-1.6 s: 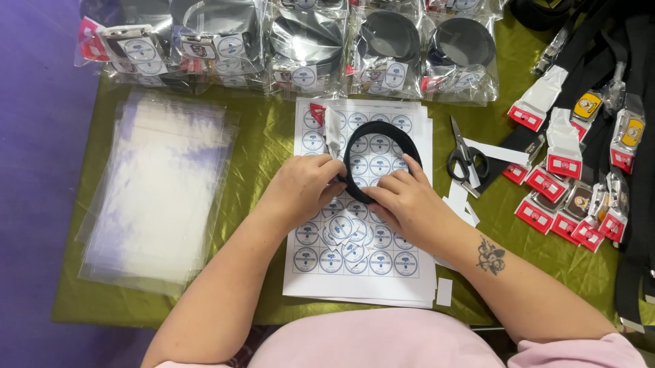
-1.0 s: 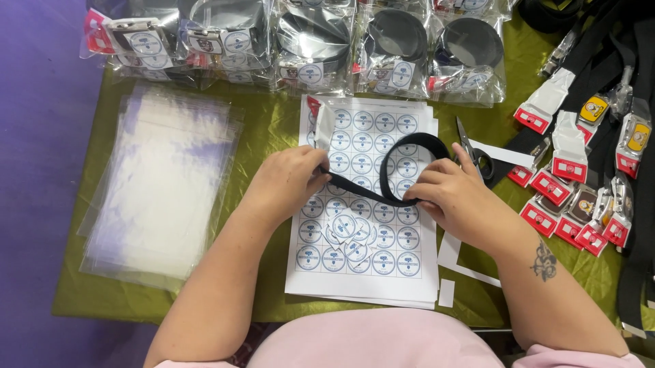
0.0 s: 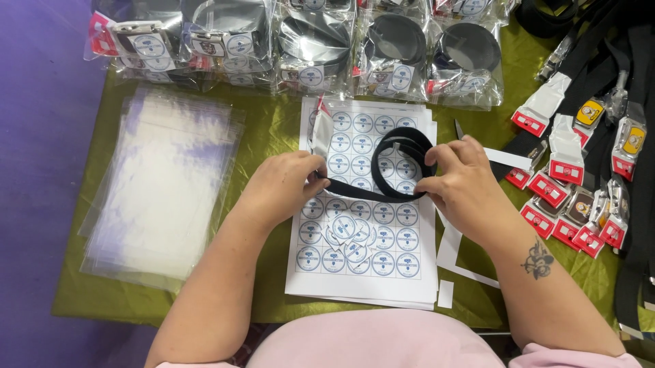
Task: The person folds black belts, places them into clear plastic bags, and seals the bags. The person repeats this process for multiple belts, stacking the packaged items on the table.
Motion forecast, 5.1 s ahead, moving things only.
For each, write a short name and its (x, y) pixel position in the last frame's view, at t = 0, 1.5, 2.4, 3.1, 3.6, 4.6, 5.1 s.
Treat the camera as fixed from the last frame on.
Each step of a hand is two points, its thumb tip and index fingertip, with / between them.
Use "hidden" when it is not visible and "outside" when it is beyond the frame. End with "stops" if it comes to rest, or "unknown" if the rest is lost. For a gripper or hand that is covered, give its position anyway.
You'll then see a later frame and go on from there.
black belt with yellow buckle and red tag: (394, 165) (404, 173) (400, 171) (390, 171) (389, 167) (374, 161) (377, 159)
clear plastic bag: (164, 188) (164, 188) (164, 188) (164, 188) (164, 188) (155, 187) (219, 136)
left hand: (321, 183)/(323, 176) (354, 181)/(355, 133) (363, 196)/(378, 168) (345, 179)/(342, 159) (357, 188)/(364, 163) (187, 130)/(160, 115) (229, 142)/(228, 101)
right hand: (431, 191)/(423, 189) (436, 167)/(428, 144) (384, 191)/(398, 173) (390, 206)/(390, 195) (419, 189)/(413, 188) (373, 187)/(376, 158) (377, 183)/(382, 154)

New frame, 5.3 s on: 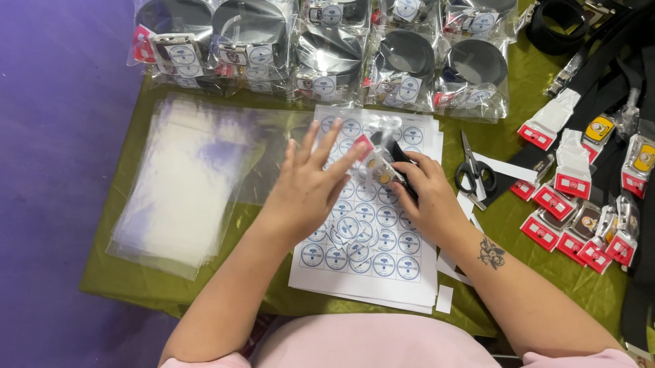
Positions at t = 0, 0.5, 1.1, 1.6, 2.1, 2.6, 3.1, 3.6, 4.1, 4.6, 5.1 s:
black belt with yellow buckle and red tag: (390, 167) (386, 168) (382, 166) (387, 167) (380, 165) (378, 167) (366, 179) (376, 180) (402, 158) (405, 157) (389, 174)
clear plastic bag: (312, 153) (316, 151) (274, 120) (348, 118) (359, 119) (363, 119) (379, 125) (388, 130) (394, 134) (376, 133) (355, 150)
left hand: (347, 176)/(366, 144) (360, 184)/(383, 156) (264, 158)/(267, 124) (362, 164)/(388, 157) (330, 154)/(349, 135) (329, 147)/(342, 145) (324, 140)/(340, 127) (349, 161)/(364, 131) (371, 178)/(390, 152) (404, 215)/(411, 183) (374, 170)/(373, 169)
right hand: (393, 183)/(394, 165) (388, 190)/(386, 173) (390, 188)/(390, 172) (386, 186)/(386, 169) (389, 187)/(387, 171) (386, 189)/(385, 173) (379, 201)/(377, 183) (391, 205)/(392, 189) (404, 179)/(412, 163) (411, 180)/(423, 160) (386, 196)/(423, 152)

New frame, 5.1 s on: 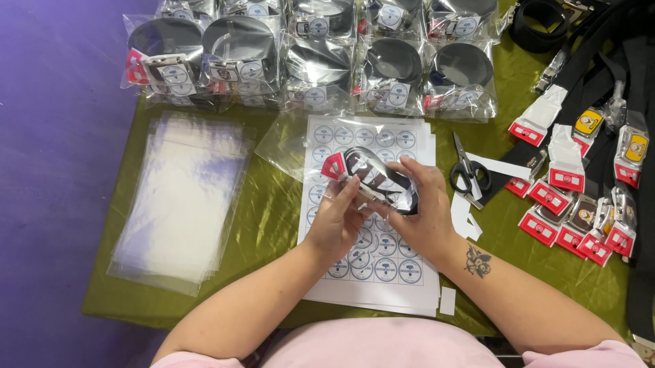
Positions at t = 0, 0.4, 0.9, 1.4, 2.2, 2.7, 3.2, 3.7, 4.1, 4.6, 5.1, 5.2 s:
black belt with yellow buckle and red tag: (374, 180) (356, 169) (365, 164) (365, 167) (368, 169) (371, 161) (364, 167) stops
clear plastic bag: (338, 158) (331, 156) (337, 155) (336, 163) (352, 170) (358, 170) (350, 173) (363, 175) (373, 175) stops
left hand: (358, 177)/(358, 176) (332, 168)/(338, 149) (356, 184)/(357, 152) (301, 156)/(338, 138) (345, 178)/(361, 153) (355, 187)/(367, 162) (343, 180)/(341, 149) (365, 202)/(363, 153) (384, 216)/(375, 165) (353, 184)/(355, 163) (363, 198)/(361, 154) (359, 201)/(354, 154)
right hand: (373, 202)/(404, 157) (377, 212)/(389, 187) (386, 207)/(401, 195) (387, 215)/(414, 210) (378, 213)/(376, 196) (389, 204)/(379, 195) (388, 204)/(377, 198) (381, 206)/(384, 195) (379, 212)/(381, 196) (374, 214)/(378, 200) (371, 216)/(371, 200) (371, 218)/(372, 197)

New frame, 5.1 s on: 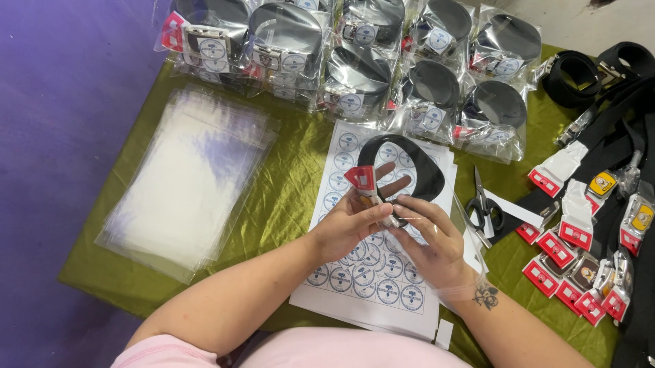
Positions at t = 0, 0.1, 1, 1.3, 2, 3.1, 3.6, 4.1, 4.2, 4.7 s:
black belt with yellow buckle and red tag: (397, 178) (394, 175) (391, 164) (389, 173) (388, 174) (376, 166) stops
clear plastic bag: (404, 189) (405, 186) (422, 182) (414, 186) (414, 177) (400, 171) (400, 171) (400, 171) (400, 171) (396, 179)
small paper label with round blue logo: hidden hidden hidden hidden hidden (378, 229) (390, 226) (495, 218) (512, 216) (427, 205)
left hand: (391, 206)/(390, 162) (383, 208)/(383, 162) (386, 202)/(382, 159) (340, 143)/(340, 124) (354, 190)/(351, 169) (377, 235)/(347, 231) (379, 214)/(377, 220) (366, 169)/(357, 136) (365, 170)/(359, 134) (367, 213)/(366, 151)
right hand: (392, 226)/(397, 210) (390, 228)/(398, 207) (410, 208)/(416, 206) (413, 205)/(419, 201) (480, 187)/(466, 178) (392, 234)/(395, 237) (391, 242)/(404, 245) unknown

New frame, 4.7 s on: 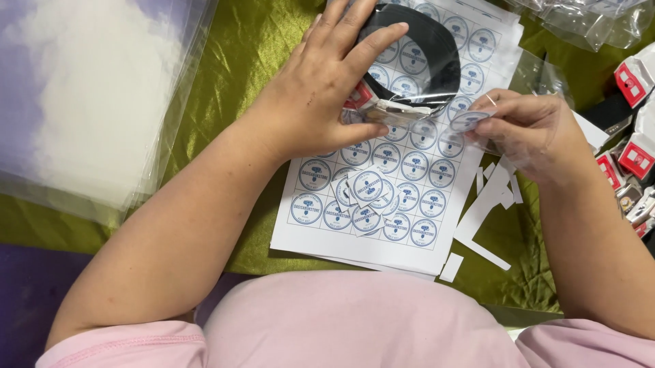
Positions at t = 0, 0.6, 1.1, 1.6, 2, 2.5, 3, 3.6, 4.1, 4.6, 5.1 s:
black belt with yellow buckle and red tag: (405, 63) (405, 65) (405, 68) (408, 61) (406, 64) (396, 70) (404, 84) (477, 57) (473, 60) (460, 63) (465, 74)
clear plastic bag: (445, 84) (447, 91) (447, 91) (455, 79) (464, 52) (458, 64) (464, 76) (525, 7) (524, 13) (510, 8) (523, 10)
small paper label with round blue logo: (469, 121) (432, 129) (420, 133) hidden hidden hidden hidden hidden hidden hidden hidden
left hand: (383, 129)/(400, 26) (375, 138)/(401, 33) (375, 139)/(402, 35) (381, 134)/(406, 24) (406, 69)/(370, 4) outside/(389, 12) outside/(426, 10) outside (438, 11)/(434, 1) outside outside
right hand: (486, 130)/(477, 118) (448, 141)/(447, 120) (432, 146)/(433, 132) (477, 121)/(469, 110) (534, 141)/(528, 135) (467, 114)/(448, 120) (473, 109)/(469, 115) (576, 52)/(573, 67) (556, 56)/(565, 57) (560, 54)/(579, 44) (577, 58)/(588, 63)

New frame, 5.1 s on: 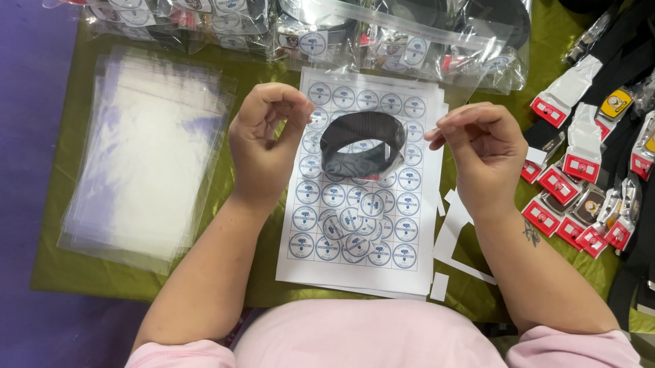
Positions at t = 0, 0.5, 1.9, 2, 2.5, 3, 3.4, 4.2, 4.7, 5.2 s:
black belt with yellow buckle and red tag: (362, 145) (363, 151) (354, 147) (354, 147) (369, 122) (369, 122) outside outside outside outside
clear plastic bag: (374, 107) (375, 124) (356, 137) (355, 136) (369, 121) (369, 120) (357, 1) outside stops
left hand: (308, 103)/(305, 100) (315, 119)/(319, 110) (310, 102)/(339, 112) (309, 100)/(340, 111) (329, 108)/(354, 115) (332, 112)/(341, 97) (294, 86)/(312, 79) (304, 92)/(316, 87) (302, 92)/(314, 88) (325, 108)/(325, 90)
right hand: (446, 120)/(455, 122) (437, 138)/(437, 119) (397, 145)/(399, 129) (394, 145)/(393, 131) (415, 121)/(406, 117) (405, 132)/(400, 120) (405, 8)/(406, 4) outside outside outside

